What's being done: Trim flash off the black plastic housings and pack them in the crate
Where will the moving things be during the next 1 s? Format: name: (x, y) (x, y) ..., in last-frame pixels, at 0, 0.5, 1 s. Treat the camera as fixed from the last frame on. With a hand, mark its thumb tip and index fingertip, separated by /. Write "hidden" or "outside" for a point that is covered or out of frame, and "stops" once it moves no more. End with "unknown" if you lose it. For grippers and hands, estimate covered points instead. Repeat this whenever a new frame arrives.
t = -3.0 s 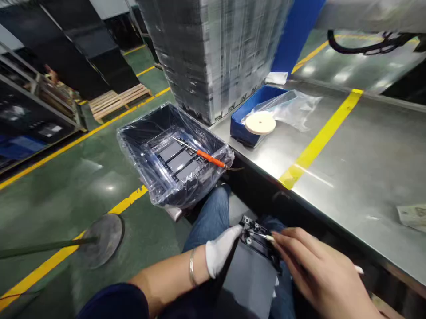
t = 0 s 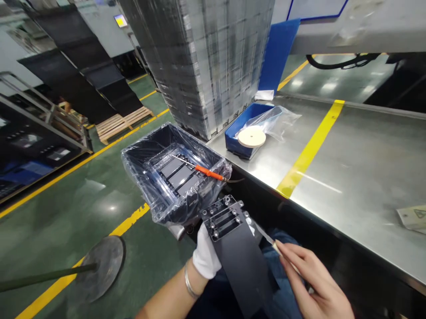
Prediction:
black plastic housing: (240, 253) (242, 258) (248, 262)
slim metal trimming knife: (276, 248) (265, 239) (267, 236)
left hand: (221, 212)/(236, 214) (225, 219)/(249, 226) (229, 221)/(253, 227)
right hand: (286, 262)/(274, 249) (275, 254)/(262, 240) (278, 248)/(265, 232)

